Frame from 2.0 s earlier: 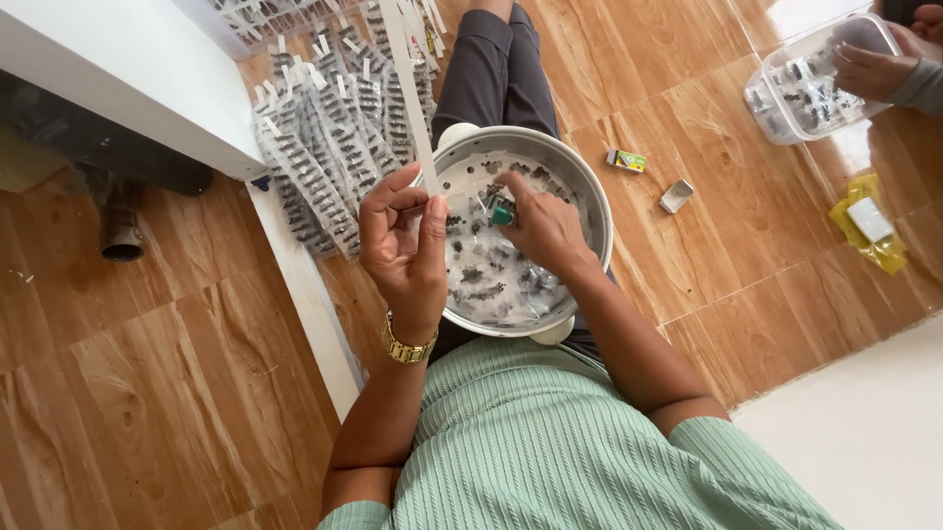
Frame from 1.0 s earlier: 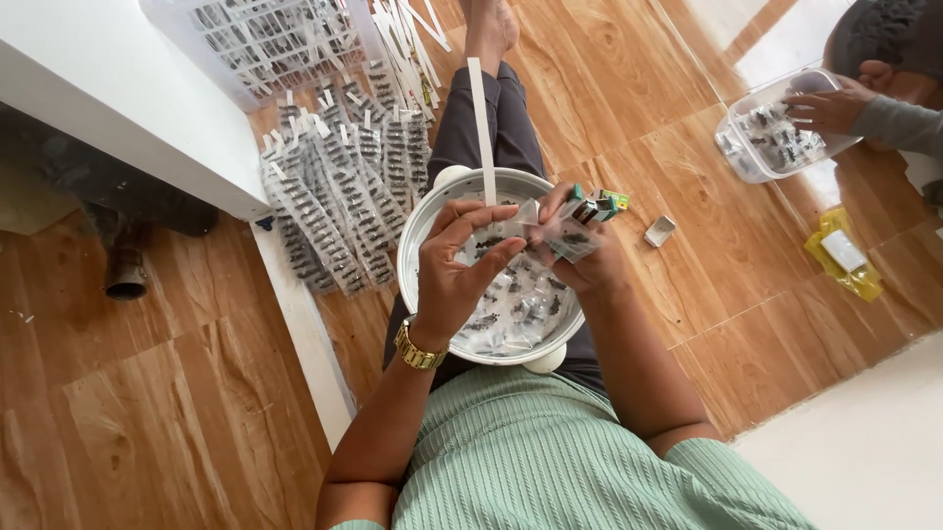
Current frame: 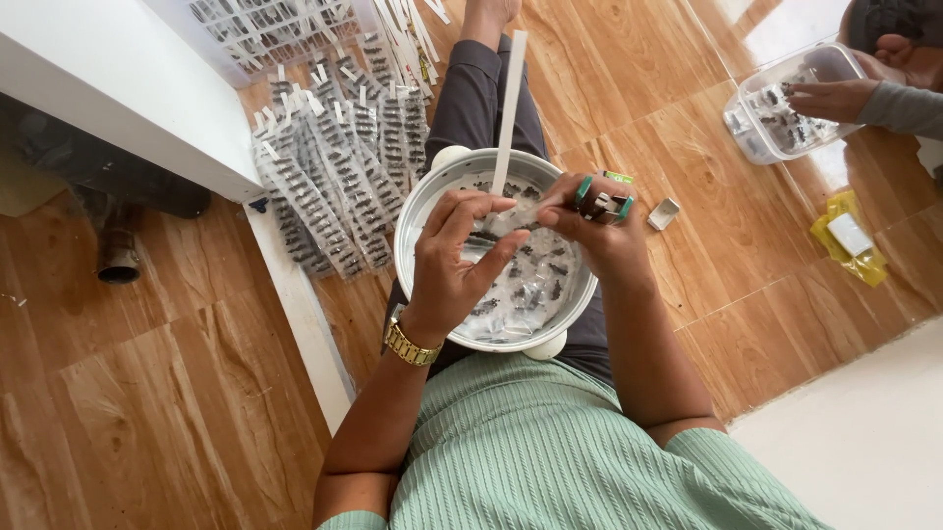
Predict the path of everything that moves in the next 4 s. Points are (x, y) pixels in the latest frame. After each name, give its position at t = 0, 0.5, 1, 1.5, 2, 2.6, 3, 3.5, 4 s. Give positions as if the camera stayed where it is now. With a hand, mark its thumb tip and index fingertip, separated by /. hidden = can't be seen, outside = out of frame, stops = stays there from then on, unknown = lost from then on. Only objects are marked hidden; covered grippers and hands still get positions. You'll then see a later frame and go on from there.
small green stapler: (604, 203) (593, 216) (574, 220) (567, 209) (578, 197) (587, 172) (556, 205) (561, 227) (558, 233)
long white paper strip: (508, 118) (498, 125) (501, 127) (532, 137) (537, 120) (507, 113) (510, 117) (555, 130) (570, 149)
clear sachet of dark bits: (514, 219) (504, 244) (502, 240) (500, 235) (513, 230) (503, 221) (504, 225) (506, 232) (502, 237)
left hand: (524, 230)/(512, 206) (535, 270)/(518, 207) (489, 226)/(459, 182) (504, 230)/(480, 194) (508, 222)/(515, 215) (504, 218)/(505, 216) (505, 220)/(506, 218) (523, 237)/(520, 231) (525, 242)/(525, 235)
right hand: (535, 217)/(545, 208) (522, 242)/(534, 226) (510, 220)/(523, 220) (509, 222)/(520, 222) (518, 201)/(533, 211) (567, 192)/(545, 162) (556, 228)/(542, 189) (535, 261)/(540, 214) (534, 260)/(540, 227)

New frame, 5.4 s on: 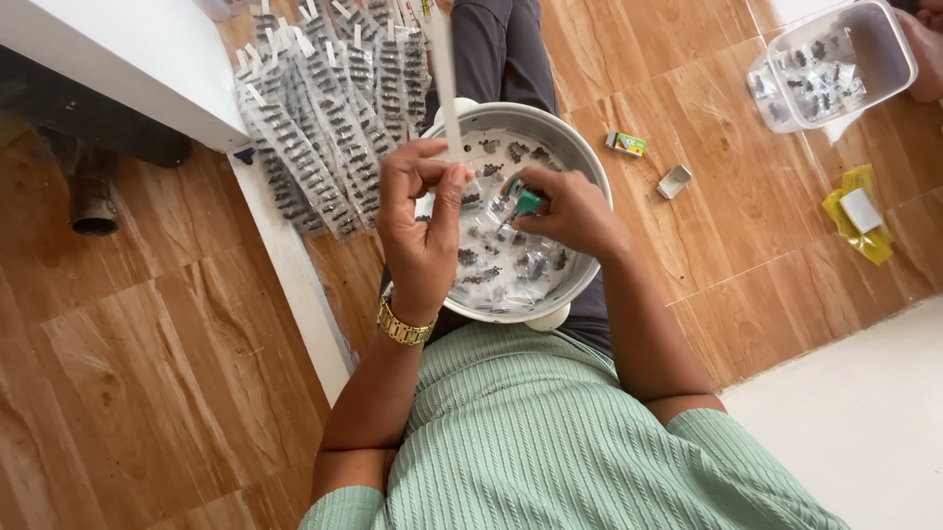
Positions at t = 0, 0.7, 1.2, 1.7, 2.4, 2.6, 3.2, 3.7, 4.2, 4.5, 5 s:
small green stapler: (517, 202) (627, 151) (590, 174) (630, 183) (612, 185) (613, 188) (630, 176) (626, 179) (628, 155) (611, 172) (617, 172)
long white paper strip: (446, 96) (469, 95) (502, 94) (556, 111) (510, 99) (532, 105) (572, 96) (570, 94) (546, 88) (560, 91) (556, 94)
clear sachet of dark bits: (497, 211) (575, 165) (549, 164) (552, 195) (533, 186) (530, 195) (523, 190) (523, 195) (516, 190) (525, 193) (524, 195)
left hand: (454, 169)/(445, 148) (491, 182)/(504, 168) (531, 188)/(532, 175) (543, 197)/(546, 191) (526, 194)/(538, 150) (523, 200)/(513, 139) (553, 199)/(539, 186) (541, 196)/(538, 195) (534, 191)/(530, 191) (542, 194)/(536, 197) (536, 194)/(536, 197)
right hand: (517, 227)/(520, 196) (582, 171)/(577, 163) (550, 180)/(549, 180) (561, 192)/(573, 177) (536, 185)/(551, 182) (531, 186)/(553, 186) (555, 168)/(570, 172) (553, 174)/(573, 181) (577, 175)/(574, 151) (549, 183)/(558, 180) (558, 187)/(570, 190)

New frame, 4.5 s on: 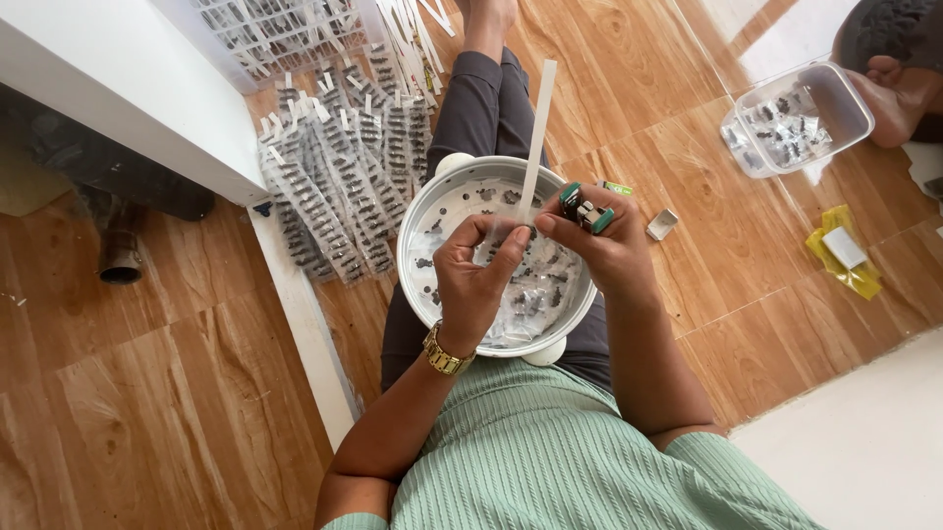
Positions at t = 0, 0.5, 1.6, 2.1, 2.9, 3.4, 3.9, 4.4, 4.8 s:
small green stapler: (585, 211) (590, 210) (567, 206) (564, 229) (564, 237) (561, 240) (544, 238) (533, 244) (504, 299)
long white paper strip: (536, 146) (533, 148) (524, 152) (525, 152) (565, 169) (553, 173) (531, 173) (428, 155) (426, 150)
clear sachet of dark bits: (511, 230) (511, 232) (511, 236) (512, 235) (508, 241) (508, 244) (506, 241) (468, 220) (468, 217)
left hand: (526, 230)/(521, 234) (521, 230)/(521, 234) (511, 240)/(511, 237) (511, 240)/(512, 237) (526, 249)/(524, 242) (537, 259)/(507, 200) (517, 241)/(514, 208) (442, 184)/(454, 184) (436, 179)/(448, 180)
right hand: (532, 221)/(540, 218) (540, 224)/(551, 227) (543, 244)/(536, 197) (558, 255)/(552, 209) (541, 269)/(544, 226) (540, 268)/(543, 228) (525, 263)/(526, 231) (509, 290)/(508, 257) (509, 316)/(509, 304)

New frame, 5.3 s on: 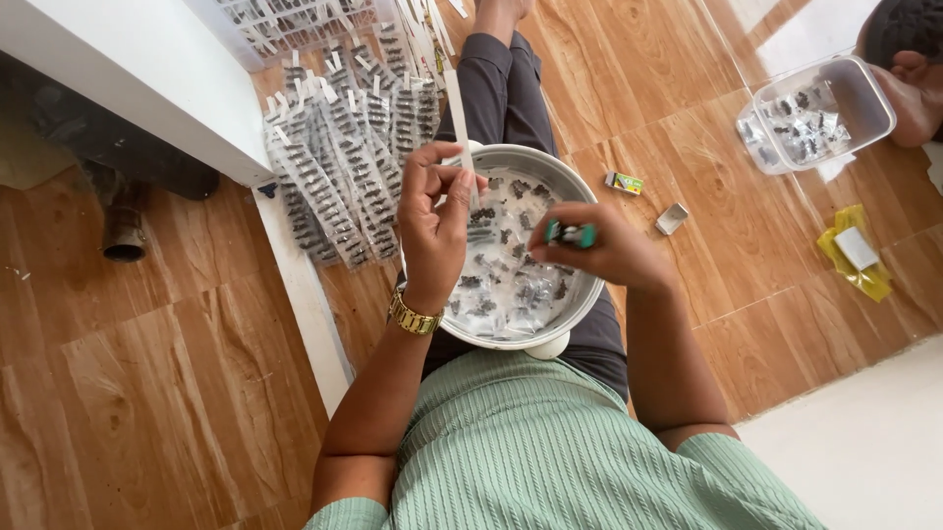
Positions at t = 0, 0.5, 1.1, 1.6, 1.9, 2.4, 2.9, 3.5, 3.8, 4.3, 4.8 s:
small green stapler: (569, 236) (517, 279) (630, 162) (610, 239) (567, 262) (604, 193) (610, 202) (607, 200) (603, 198) (602, 190) (614, 171)
long white paper strip: (460, 132) (432, 149) (489, 127) (485, 127) (494, 131) (517, 119) (519, 134) (543, 147) (555, 152) (555, 146) (543, 133)
clear sachet of dark bits: hidden hidden (543, 177) (517, 185) (526, 183) (530, 199) (524, 207) (530, 214) (529, 216) (525, 210) (520, 211)
left hand: (463, 172)/(456, 151) (444, 204)/(465, 194) (500, 193)/(521, 175) (503, 183)/(509, 191) (508, 186)/(513, 198) (510, 183)/(554, 173) (530, 202)/(483, 122) (536, 215)/(484, 142) (554, 226)/(511, 159) (547, 218)/(539, 206) (543, 216)/(532, 204)
right hand: (531, 265)/(532, 252) (507, 301)/(513, 285) (563, 175)/(569, 165) (542, 225)/(570, 192) (543, 201)/(544, 210) (538, 201)/(550, 198) (531, 194)/(552, 195) (534, 204)/(547, 195) (540, 202)/(552, 206) (542, 192)/(555, 199) (564, 181)/(561, 170)

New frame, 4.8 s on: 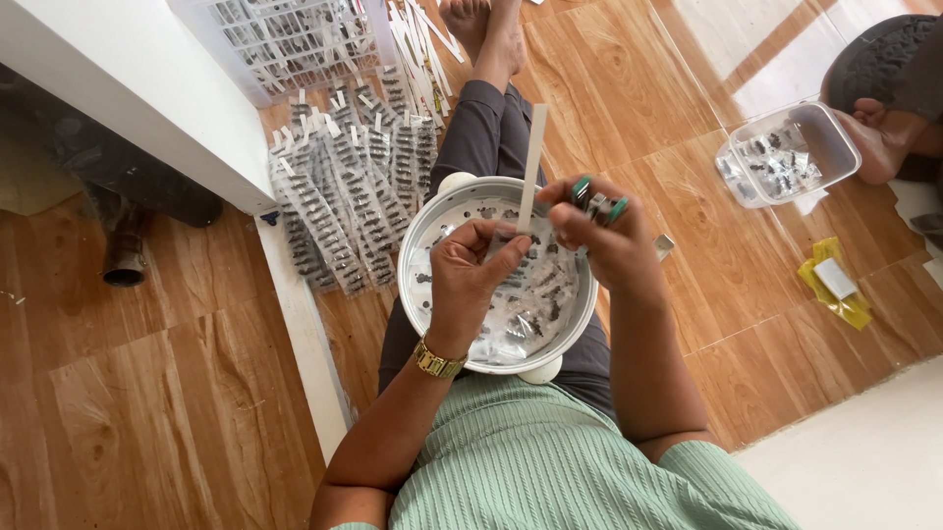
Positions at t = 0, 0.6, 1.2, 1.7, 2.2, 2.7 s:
small green stapler: (597, 203) (574, 217) (571, 225) (561, 244) (556, 245) (553, 247)
long white paper strip: (532, 169) (505, 159) (525, 177) (556, 194) (559, 208) (546, 218)
left hand: (533, 244)/(522, 233) (509, 230)/(500, 222) (514, 244)/(500, 234) (532, 252)/(520, 241) (525, 254)/(514, 240) (533, 274)/(509, 208)
right hand: (552, 212)/(549, 202) (576, 252)/(575, 211) (569, 252)/(573, 204) (540, 272)/(544, 223) (535, 265)/(545, 227) (535, 265)/(540, 229)

